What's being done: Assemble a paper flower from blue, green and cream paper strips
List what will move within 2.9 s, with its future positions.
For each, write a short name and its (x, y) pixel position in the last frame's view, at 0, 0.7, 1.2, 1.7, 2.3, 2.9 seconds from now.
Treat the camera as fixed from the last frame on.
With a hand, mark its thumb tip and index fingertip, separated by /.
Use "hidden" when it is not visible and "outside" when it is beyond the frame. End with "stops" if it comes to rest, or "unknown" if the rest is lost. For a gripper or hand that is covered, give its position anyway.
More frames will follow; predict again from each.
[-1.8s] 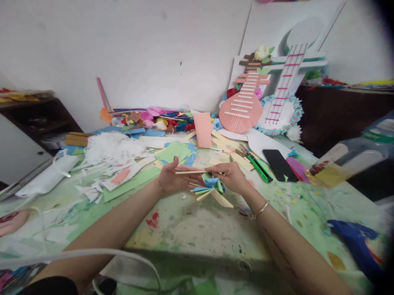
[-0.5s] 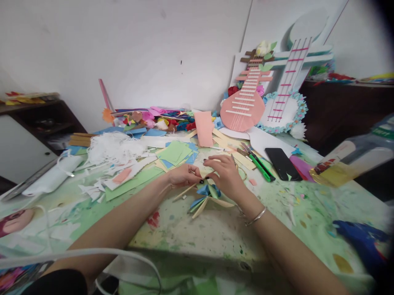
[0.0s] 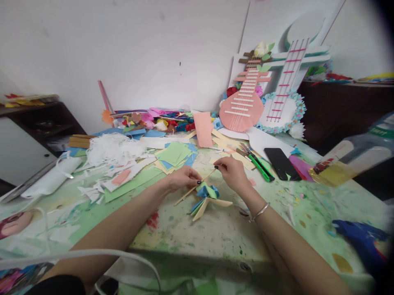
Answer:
blue, green and cream paper flower: (207, 197) (200, 189) (206, 194) stops
thin wooden stick: (197, 185) (198, 173) (200, 177) (205, 180) (208, 179) (209, 179)
left hand: (205, 184)/(205, 186) (197, 183)/(196, 177) (201, 188)/(196, 178) (206, 189)/(203, 182) (208, 188)/(201, 185) (201, 191)/(198, 185)
right hand: (220, 166)/(213, 166) (220, 159)/(220, 147) (202, 177)/(203, 177) (203, 182)/(208, 181) (204, 181)/(208, 180) (204, 183)/(204, 182)

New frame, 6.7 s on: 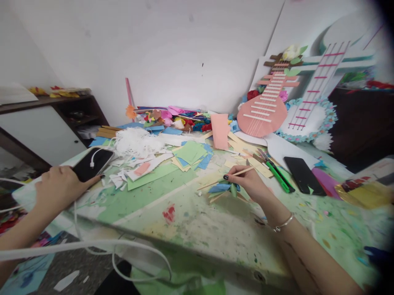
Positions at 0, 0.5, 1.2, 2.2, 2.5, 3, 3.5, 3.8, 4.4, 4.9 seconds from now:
left hand: (102, 176)/(75, 172) (207, 178)/(211, 172) (226, 181)/(225, 185) (224, 182)/(219, 188) (224, 183)/(219, 187) (221, 180)/(215, 183) (223, 184)/(214, 183) (226, 186)/(216, 183) (220, 186)/(218, 185) (219, 189)/(217, 186)

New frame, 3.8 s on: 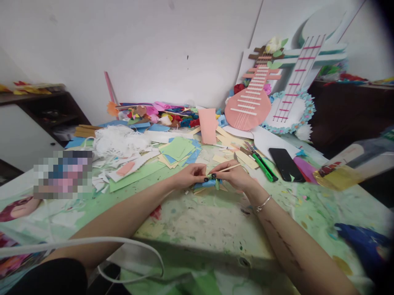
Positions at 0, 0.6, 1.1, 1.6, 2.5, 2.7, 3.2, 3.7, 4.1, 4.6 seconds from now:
blue, green and cream paper flower: (210, 184) (210, 184) (211, 184) (213, 184) (231, 154) (224, 157) (211, 164) (212, 166) (209, 167) (204, 170)
thin wooden stick: (214, 173) (214, 174) (215, 174) (215, 175) (187, 159) (184, 158) (170, 171) stops
left hand: (212, 180)/(202, 178) (206, 180)/(205, 179) (206, 183)/(204, 180) (207, 184)/(203, 182) (178, 160)/(182, 159) (189, 157)/(189, 157) (201, 157)/(207, 163) (209, 172)/(212, 161) (204, 161)/(211, 169) (196, 171)/(204, 169)
right hand: (213, 176)/(211, 174) (214, 175)/(212, 173) (215, 177)/(213, 175) (216, 178)/(213, 174) (231, 155)/(232, 152) (223, 159)/(225, 154) (212, 164)/(216, 162) unknown

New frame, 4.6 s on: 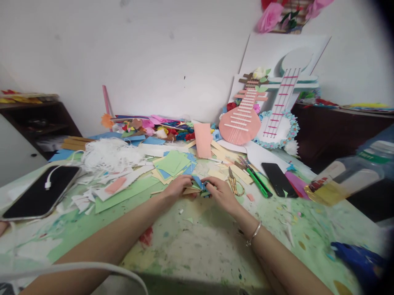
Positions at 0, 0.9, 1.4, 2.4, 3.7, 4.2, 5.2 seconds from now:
blue, green and cream paper flower: (199, 186) (202, 186) (201, 189) (199, 188) (202, 192) (199, 193) (201, 198)
left hand: (191, 187)/(199, 185) (199, 181)/(201, 183) (198, 183)/(201, 185) (198, 181)/(197, 185) (197, 190)/(205, 184) (200, 189)/(200, 184) (201, 195)/(199, 192)
right hand: (207, 184)/(199, 182) (207, 184)/(202, 182) (204, 187)/(204, 188) (202, 186)/(202, 182) (205, 184)/(210, 185) (202, 187)/(203, 185) (203, 192)/(206, 190)

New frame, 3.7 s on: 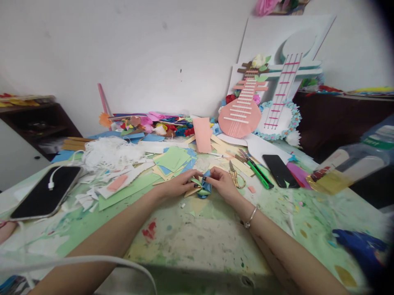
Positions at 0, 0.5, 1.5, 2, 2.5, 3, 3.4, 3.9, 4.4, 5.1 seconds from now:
blue, green and cream paper flower: (203, 186) (200, 187) (202, 192) (202, 191) (201, 194) (200, 197) (200, 202) (202, 202) (207, 199) (205, 193)
left hand: (197, 185)/(205, 179) (201, 183)/(200, 178) (202, 189)/(200, 186) (201, 187)/(198, 185) (200, 189)/(194, 188) (198, 192)/(196, 192) (196, 196)/(196, 195) (196, 195)/(192, 194) (202, 193)/(196, 193) (200, 185)/(195, 188)
right hand: (205, 179)/(211, 179) (203, 181)/(203, 179) (203, 186)/(207, 185) (206, 183)/(207, 183) (205, 187)/(207, 186) (201, 190)/(203, 188) (202, 198)/(203, 192) (202, 196)/(202, 191) (202, 188)/(204, 187) (207, 182)/(207, 183)

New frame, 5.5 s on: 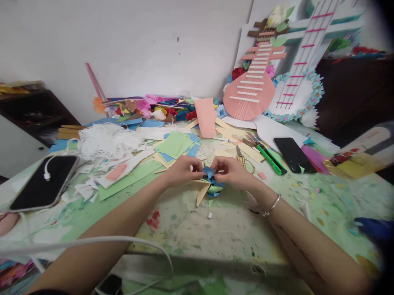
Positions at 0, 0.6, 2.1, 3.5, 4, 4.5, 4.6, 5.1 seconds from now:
blue, green and cream paper flower: (211, 184) (210, 184) (210, 181) (208, 175) stops
thin wooden stick: (165, 170) (165, 170) (165, 170) (165, 170) (181, 165) (182, 164) (181, 163) (199, 167)
left hand: (206, 175)/(200, 176) (205, 175)/(199, 177) (206, 176)/(200, 177) (203, 168)/(203, 169) (183, 160)/(184, 160) (181, 164)/(183, 166) (180, 161)/(182, 163) (202, 166)/(202, 167)
right hand: (214, 179)/(213, 172) (211, 178)/(212, 174) (213, 174)/(211, 172) (226, 165)/(219, 161) unknown

